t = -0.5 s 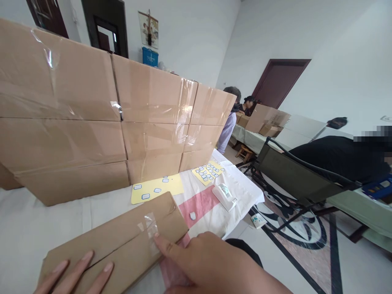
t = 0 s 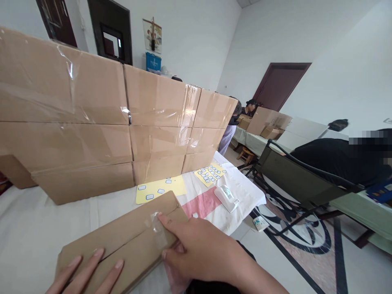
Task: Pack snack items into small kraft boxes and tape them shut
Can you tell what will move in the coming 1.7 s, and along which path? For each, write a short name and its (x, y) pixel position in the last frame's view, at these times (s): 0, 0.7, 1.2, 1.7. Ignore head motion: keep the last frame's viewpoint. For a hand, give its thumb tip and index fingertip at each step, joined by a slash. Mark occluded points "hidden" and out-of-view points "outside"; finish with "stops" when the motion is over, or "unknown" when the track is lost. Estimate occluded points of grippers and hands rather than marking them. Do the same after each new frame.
small kraft box with taped seam: (122, 245) (126, 254) (128, 257) (131, 281)
right hand: (166, 255)/(159, 212) (150, 266)/(152, 218) (149, 256)/(154, 212) (182, 235)/(166, 208)

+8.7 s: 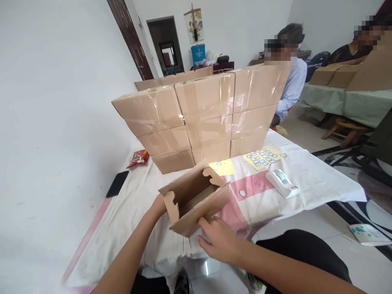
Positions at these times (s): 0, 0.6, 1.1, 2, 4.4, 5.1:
small kraft box with notched flaps: (195, 200) (193, 200) (170, 228) (172, 234) (183, 218) (176, 217)
green drink carton with white cap: hidden (129, 180) (175, 205) (183, 223) hidden hidden
left hand: (180, 194)/(178, 195) (121, 190)/(146, 176) (172, 221)/(175, 204) (172, 232)/(175, 223) (133, 222)/(140, 211) (154, 235)/(161, 219)
right hand: (200, 237)/(200, 232) (213, 199)/(210, 189) (202, 228)/(198, 231) (205, 238)/(199, 245) (195, 210)/(194, 190) (195, 213)/(187, 205)

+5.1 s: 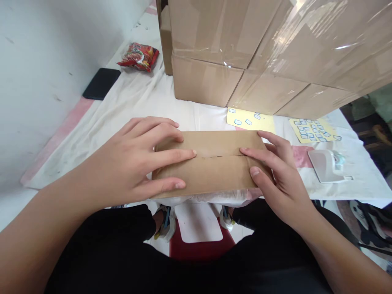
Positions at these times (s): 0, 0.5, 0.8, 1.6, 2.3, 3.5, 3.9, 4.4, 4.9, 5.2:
small kraft box with notched flaps: (208, 162) (217, 164) (219, 157) (224, 140) (227, 139) (295, 140) stops
white tape dispenser: (329, 165) (329, 165) (329, 165) (329, 165) (329, 165) (335, 173) (335, 172) (337, 173) (342, 175) (341, 174)
left hand: (179, 177)/(192, 158) (204, 176)/(213, 165) unknown
right hand: (251, 168)/(240, 153) (298, 158)/(308, 131) outside (351, 179)/(336, 169) (348, 189)/(349, 165) outside outside/(374, 155) outside/(391, 147) outside outside

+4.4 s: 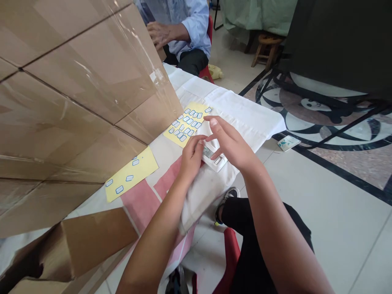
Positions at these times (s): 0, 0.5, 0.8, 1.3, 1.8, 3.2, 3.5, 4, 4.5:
white tape dispenser: (213, 156) (214, 158) (212, 157) (211, 158) (203, 157) stops
left hand: (202, 140)/(208, 139) (203, 141)/(210, 141) (201, 141)/(209, 140) (199, 142)/(209, 143) (183, 138)/(198, 143) (186, 140)/(200, 144) stops
right hand: (211, 118)/(200, 120) (223, 111)/(205, 121) (220, 116)/(204, 125) (223, 120)/(207, 124) (214, 125)/(200, 135) (212, 137)/(211, 142) (216, 138)/(214, 143) (220, 140)/(218, 145) (236, 134)/(233, 147)

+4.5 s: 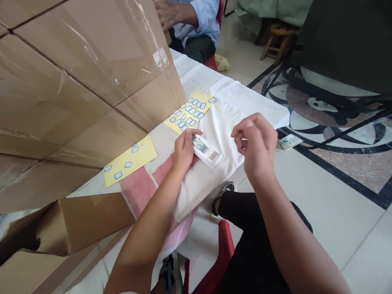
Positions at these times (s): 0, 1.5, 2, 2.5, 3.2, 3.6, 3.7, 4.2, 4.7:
left hand: (188, 128)/(202, 136) (189, 129)/(202, 136) (187, 130)/(202, 136) (187, 129)/(197, 132) (207, 159)/(213, 152) (214, 154)/(216, 155) (214, 152)/(214, 154) (217, 154)/(216, 156) (214, 154)/(214, 155)

